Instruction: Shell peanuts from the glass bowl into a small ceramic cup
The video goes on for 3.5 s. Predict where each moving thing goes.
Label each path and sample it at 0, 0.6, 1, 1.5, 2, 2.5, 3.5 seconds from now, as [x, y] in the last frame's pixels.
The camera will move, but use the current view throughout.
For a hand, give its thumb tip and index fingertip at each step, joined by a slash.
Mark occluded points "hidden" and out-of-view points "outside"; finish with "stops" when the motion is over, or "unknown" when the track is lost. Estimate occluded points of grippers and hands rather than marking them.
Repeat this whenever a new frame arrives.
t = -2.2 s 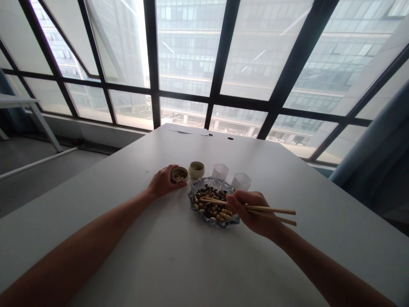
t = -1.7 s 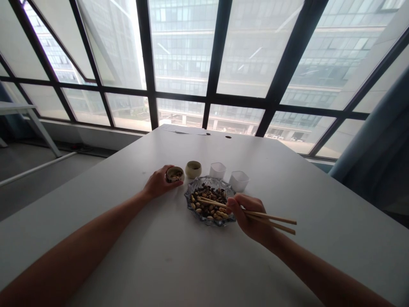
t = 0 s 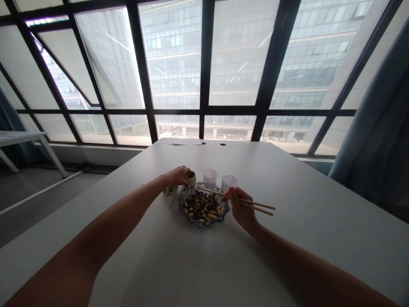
wooden chopsticks: [238, 200] [252, 188] [252, 189] [249, 189] [240, 189] [237, 194] [244, 196]
small ceramic cup: [169, 189] [169, 189] [169, 189] [169, 189] [169, 189] [165, 184] [162, 184]
pale nut: [199, 187] [213, 171] [213, 170] hidden hidden hidden hidden
left hand: [189, 185]/[192, 174] [209, 182]/[211, 166] [207, 178]/[216, 160] [210, 181]/[211, 164] [182, 177]/[178, 166] [175, 188]/[165, 175] [175, 191]/[168, 180]
right hand: [230, 187]/[225, 196] [248, 174]/[239, 184] [246, 176]/[239, 185] [242, 175]/[236, 189] [226, 179]/[231, 196] [224, 183]/[228, 199] [239, 184]/[233, 195]

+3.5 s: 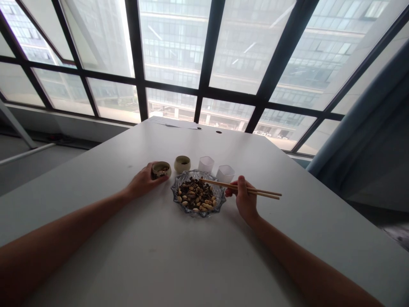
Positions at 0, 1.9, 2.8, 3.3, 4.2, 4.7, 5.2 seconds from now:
wooden chopsticks: [243, 188] [243, 190] [243, 189] [243, 193] [278, 177] [278, 177] [275, 180]
translucent plastic cup: [225, 174] [225, 174] [225, 174] [225, 174] [225, 174] [224, 161] [231, 167]
small dark dried fruit: hidden hidden [202, 179] [202, 181] [238, 157] [234, 161] hidden
right hand: [241, 176]/[231, 185] [242, 176]/[232, 185] [241, 177]/[231, 185] [238, 181]/[230, 188] [283, 163]/[266, 170] [285, 164]/[267, 172] [271, 166]/[257, 174]

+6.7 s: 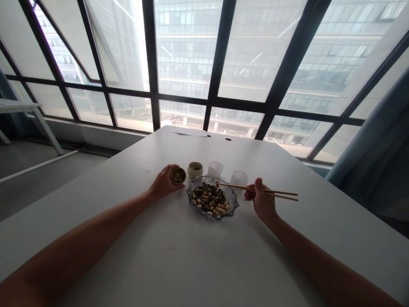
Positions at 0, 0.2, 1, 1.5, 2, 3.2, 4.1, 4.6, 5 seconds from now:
wooden chopsticks: [259, 190] [259, 190] [208, 169] [235, 180] [229, 181] [213, 168] [247, 182] [265, 201] [263, 204]
left hand: [184, 185]/[179, 167] [184, 185]/[179, 167] [186, 185]/[181, 166] [186, 184]/[181, 166] [186, 184]/[181, 166] [185, 183]/[181, 166] [184, 178]/[176, 164] [195, 175]/[199, 159] [194, 176]/[200, 159]
right hand: [258, 178]/[248, 187] [258, 178]/[248, 187] [199, 162]/[200, 173] [219, 172]/[222, 185] [216, 173]/[219, 185] [206, 158]/[205, 171] [243, 168]/[237, 181] [262, 187]/[249, 196] [259, 190]/[246, 197]

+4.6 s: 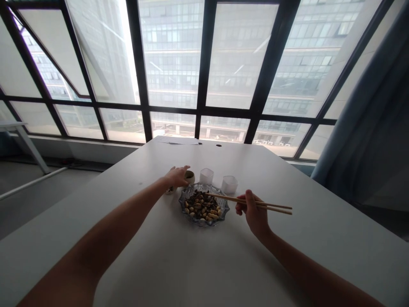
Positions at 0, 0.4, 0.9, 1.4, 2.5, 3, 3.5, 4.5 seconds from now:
wooden chopsticks: [252, 203] [250, 206] [248, 207] [257, 205] [244, 202] [238, 204] [241, 204] [250, 196]
translucent plastic cup: [229, 185] [229, 185] [229, 185] [230, 176] [222, 182] stops
left hand: [188, 184]/[191, 168] [187, 184]/[191, 167] [217, 179]/[213, 165] [223, 182]/[235, 167] [210, 180]/[211, 166] [175, 186]/[171, 175] [175, 188]/[173, 175] [176, 188]/[169, 173]
right hand: [247, 190]/[238, 199] [245, 193]/[235, 200] [246, 194]/[234, 202] [253, 190]/[241, 199] [235, 193]/[232, 204] [227, 199]/[225, 205] [228, 196]/[227, 206] [241, 186]/[236, 194]

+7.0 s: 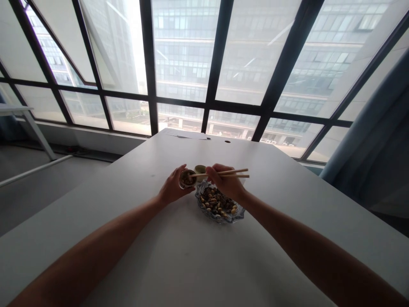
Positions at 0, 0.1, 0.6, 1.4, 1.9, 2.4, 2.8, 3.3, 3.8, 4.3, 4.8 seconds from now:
wooden chopsticks: [219, 174] [219, 171] [248, 186] [247, 189] [254, 179] [266, 178] [271, 177] [280, 174] [279, 176] [271, 177] [261, 184]
small ceramic cup: [188, 179] [184, 179] [182, 182] [186, 180] [200, 179] stops
translucent plastic cup: [219, 172] [219, 172] [219, 172] [219, 172] [219, 172] [219, 172] [219, 172] [220, 171] [227, 165] [221, 170] [220, 172]
pale nut: hidden hidden hidden hidden hidden [223, 174] [227, 170] [237, 164] [238, 164] hidden hidden
left hand: [194, 188]/[186, 165] [194, 188]/[186, 165] [193, 187]/[186, 167] [192, 185]/[184, 168] [197, 178]/[195, 163] [200, 178]/[211, 162] [204, 179]/[209, 161] [220, 175]/[218, 159] [222, 173]/[231, 157] [221, 175]/[221, 158] [207, 168]/[203, 159]
right hand: [208, 166]/[210, 178] [210, 161]/[211, 174] [233, 177]/[235, 191] [233, 180]/[234, 192] [252, 167]/[246, 180] [261, 165]/[251, 176] [268, 163]/[256, 174] [278, 160]/[264, 171] [275, 163]/[262, 173] [267, 164]/[256, 176] [254, 171]/[248, 187]

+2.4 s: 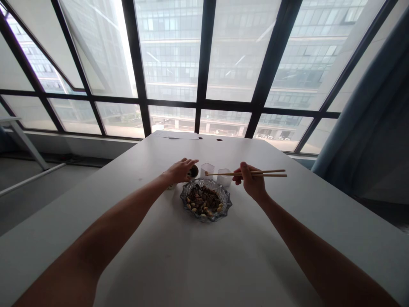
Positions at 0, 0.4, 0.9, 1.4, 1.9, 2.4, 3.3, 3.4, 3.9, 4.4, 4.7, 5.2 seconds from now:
wooden chopsticks: [247, 174] [251, 173] [260, 170] [259, 171] [251, 173] [241, 180] [245, 173] [244, 173] [243, 175] [245, 174] [251, 171] [257, 168]
translucent plastic cup: [208, 171] [208, 171] [208, 170] [212, 164] [208, 169] stops
pale nut: [206, 173] [209, 168] [219, 162] [220, 162] hidden hidden hidden hidden hidden hidden hidden hidden
left hand: [189, 179]/[198, 161] [192, 178]/[197, 160] [208, 173]/[206, 158] [209, 172]/[217, 155] [209, 174]/[209, 157] [193, 168]/[190, 159] [175, 185]/[167, 169] [175, 185]/[167, 170] [176, 184]/[167, 172] [195, 176]/[189, 160] [190, 179]/[194, 161] [191, 178]/[189, 161]
right hand: [240, 161]/[234, 173] [246, 159]/[238, 171] [256, 156]/[246, 168] [254, 159]/[244, 169] [245, 160]/[238, 173] [232, 168]/[231, 184] [240, 158]/[237, 172] [240, 157]/[237, 172] [239, 158]/[236, 173] [237, 162]/[235, 176] [245, 157]/[239, 172] [254, 153]/[245, 169]

